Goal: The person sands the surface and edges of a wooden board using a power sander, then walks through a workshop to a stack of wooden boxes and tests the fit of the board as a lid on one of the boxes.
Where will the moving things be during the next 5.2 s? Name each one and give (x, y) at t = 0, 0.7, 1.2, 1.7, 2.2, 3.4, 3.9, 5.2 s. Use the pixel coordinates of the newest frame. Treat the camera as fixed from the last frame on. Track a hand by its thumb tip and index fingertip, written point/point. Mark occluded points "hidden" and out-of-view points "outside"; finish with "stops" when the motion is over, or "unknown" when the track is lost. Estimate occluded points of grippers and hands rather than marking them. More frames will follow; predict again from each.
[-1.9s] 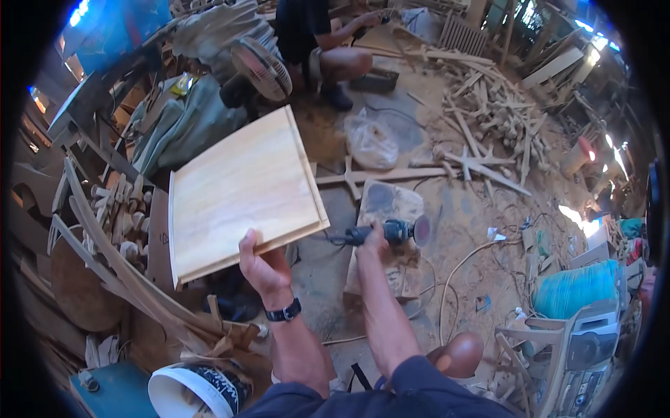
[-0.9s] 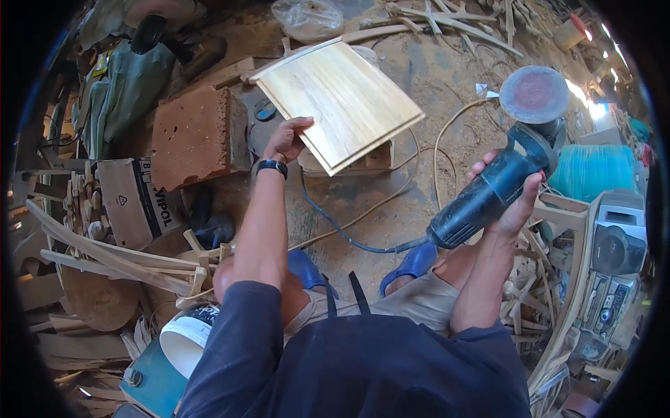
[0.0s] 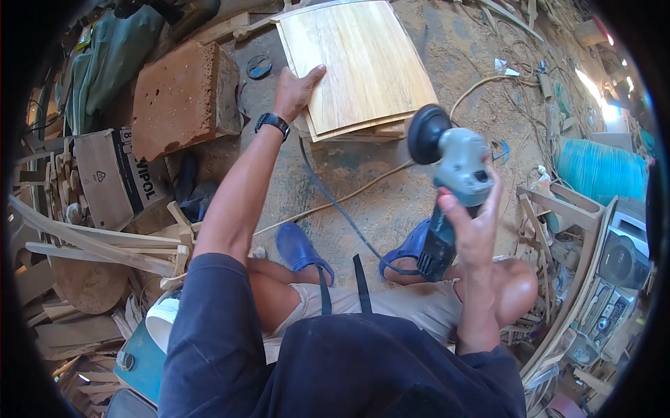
corded angle grinder with sanding disc: (454, 188) (369, 196) (358, 195) (393, 185) (452, 172) (534, 196) (540, 201) (539, 204)
left hand: (326, 69)/(315, 76) (328, 71)/(304, 76) (330, 72)/(306, 78) (328, 72)/(309, 76) (327, 70)/(311, 72) (322, 74)/(308, 76) (318, 74)/(305, 77) (286, 37)/(280, 47)
right hand: (447, 195)/(478, 162) (359, 207)/(389, 160) (349, 204)/(378, 157) (382, 189)/(412, 150) (447, 157)/(471, 139) (589, 195)/(563, 176) (595, 205)/(568, 182) (598, 207)/(572, 184)

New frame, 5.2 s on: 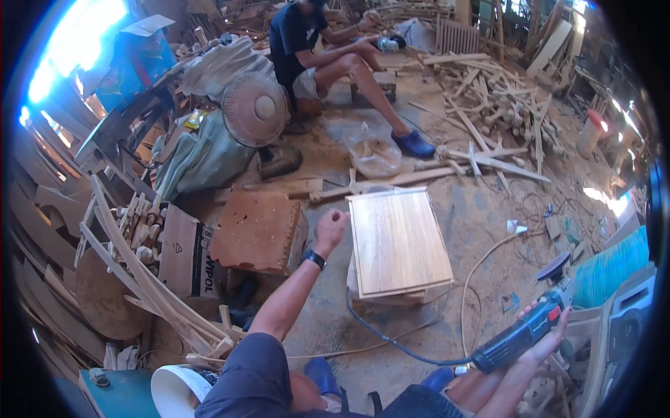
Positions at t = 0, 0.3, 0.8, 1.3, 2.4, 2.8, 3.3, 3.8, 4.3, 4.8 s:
corded angle grinder with sanding disc: (526, 328) (527, 329) (527, 330) (528, 329) (526, 328) (526, 321) (524, 319) (522, 323) (512, 314) (516, 319)
left hand: (349, 215)/(343, 222) (353, 217)/(348, 226) (359, 207)/(357, 211) (367, 213)/(364, 217) (312, 159)/(312, 160) (165, 103)/(210, 9) (220, 135)/(236, 129) (86, 305)/(78, 320) (187, 189)/(201, 139) (322, 164)/(320, 147)
right hand: (572, 306)/(547, 301) (573, 309)/(548, 301) (572, 308)/(548, 303) (572, 308)/(547, 304) (568, 304)/(545, 300) (566, 302)/(542, 299) (561, 297)/(538, 295) (562, 303)/(539, 300) (543, 291)/(524, 289) (546, 297)/(530, 292)

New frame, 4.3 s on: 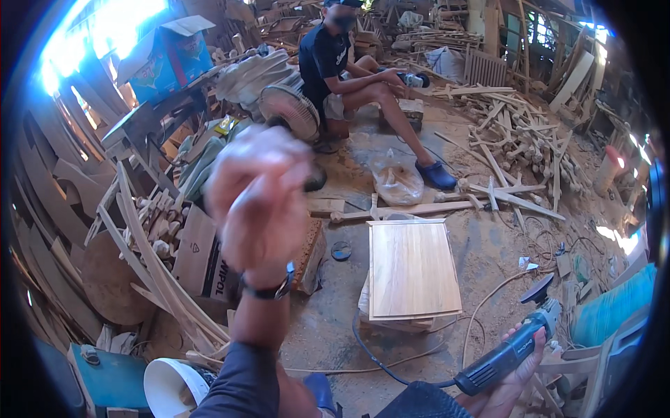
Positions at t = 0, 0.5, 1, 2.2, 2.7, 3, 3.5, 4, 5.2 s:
corded angle grinder with sanding disc: (514, 348) (518, 353) (512, 356) (514, 348) (517, 341) (510, 342) (500, 349) (444, 358) (384, 354)
left hand: (252, 200)/(272, 158) (354, 189)/(352, 172) (434, 283)/(437, 279) (423, 271)/(425, 226) (479, 387)/(486, 361) (477, 388)/(482, 364) (466, 401)/(474, 373) (376, 256)/(364, 258) (393, 268)/(371, 269)
right hand: (546, 328)/(529, 325) (548, 333)/(533, 328) (536, 341)/(527, 327) (544, 337)/(532, 324) (529, 339)/(525, 326) (523, 338)/(522, 328) (526, 336)/(508, 330) (438, 355)/(468, 337) (376, 358)/(405, 333)

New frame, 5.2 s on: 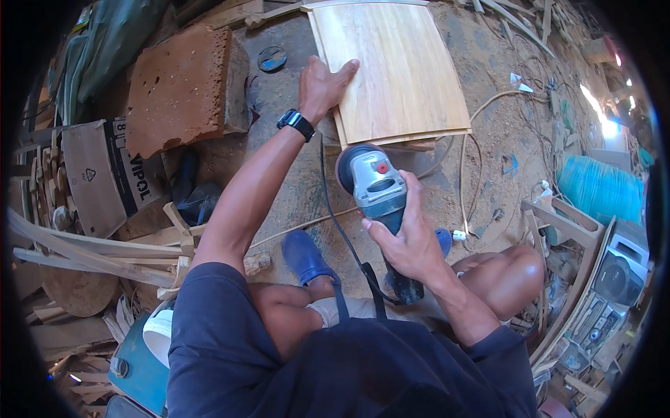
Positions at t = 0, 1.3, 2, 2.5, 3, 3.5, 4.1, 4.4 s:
corded angle grinder with sanding disc: (384, 211) (463, 197) (443, 205) (382, 214) (381, 216) (440, 203) (387, 211) (419, 207)
right hand: (374, 220)/(408, 171) (455, 189)/(481, 165) (435, 197)/(463, 167) (373, 216)/(405, 168) (371, 215)/(402, 167) (426, 203)/(456, 169) (377, 221)/(408, 175) (408, 211)/(442, 172)

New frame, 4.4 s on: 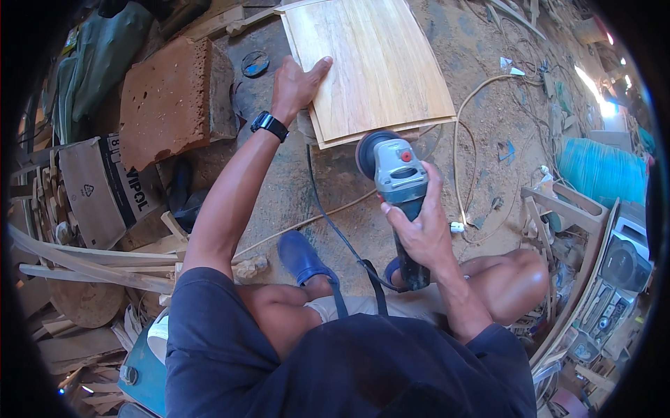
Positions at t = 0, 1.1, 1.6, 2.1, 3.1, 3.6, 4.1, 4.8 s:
light wooden board (box lid): (366, 69) (369, 66) (367, 65) (367, 69) (365, 70) (364, 72) (358, 75) (351, 73)
corded angle grinder with sanding disc: (403, 201) (420, 204) (356, 220) (417, 201) (362, 231) (390, 217) (436, 205) (467, 206)
left hand: (331, 62)/(300, 70) (331, 61)/(302, 71) (329, 62)/(298, 68) (327, 62)/(299, 68) (323, 66)/(305, 73) (325, 66)/(307, 75) (315, 67)/(303, 76) (303, 69)/(304, 76)
right hand: (391, 205)/(426, 163) (407, 210)/(438, 168) (350, 227)/(378, 174) (400, 203)/(434, 164) (351, 244)/(381, 195) (373, 227)/(407, 185) (413, 207)/(449, 179) (461, 191)/(491, 181)

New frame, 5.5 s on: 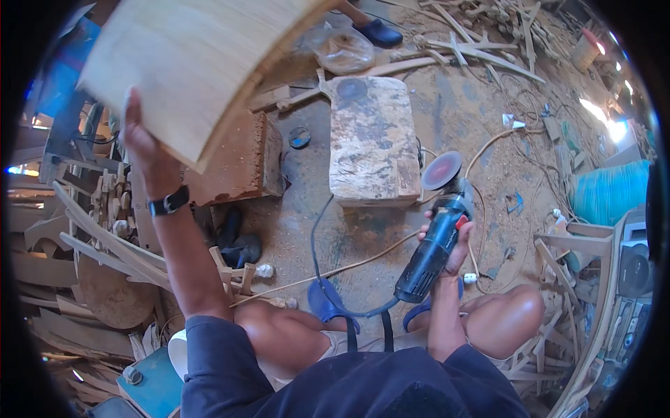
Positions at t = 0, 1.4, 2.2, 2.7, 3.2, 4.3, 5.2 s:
light wooden board (box lid): (197, 57) (145, 206) (158, 190) (168, 142) (337, 110) (402, 157) (407, 147)
corded angle grinder with sanding disc: (438, 236) (354, 151) (364, 153) (364, 153) hidden hidden hidden
left hand: (129, 99)/(144, 85) (151, 230)/(158, 219) (156, 218)/(163, 210) (183, 213)/(190, 197) (335, 212)/(330, 176) (291, 187)/(305, 163) (298, 162)/(308, 186)
right hand: (477, 224)/(439, 207) (367, 184)/(359, 194) (368, 231)/(386, 214) (384, 211)/(367, 192) (474, 165)/(437, 148) (541, 156)/(502, 132) (519, 157)/(495, 146)

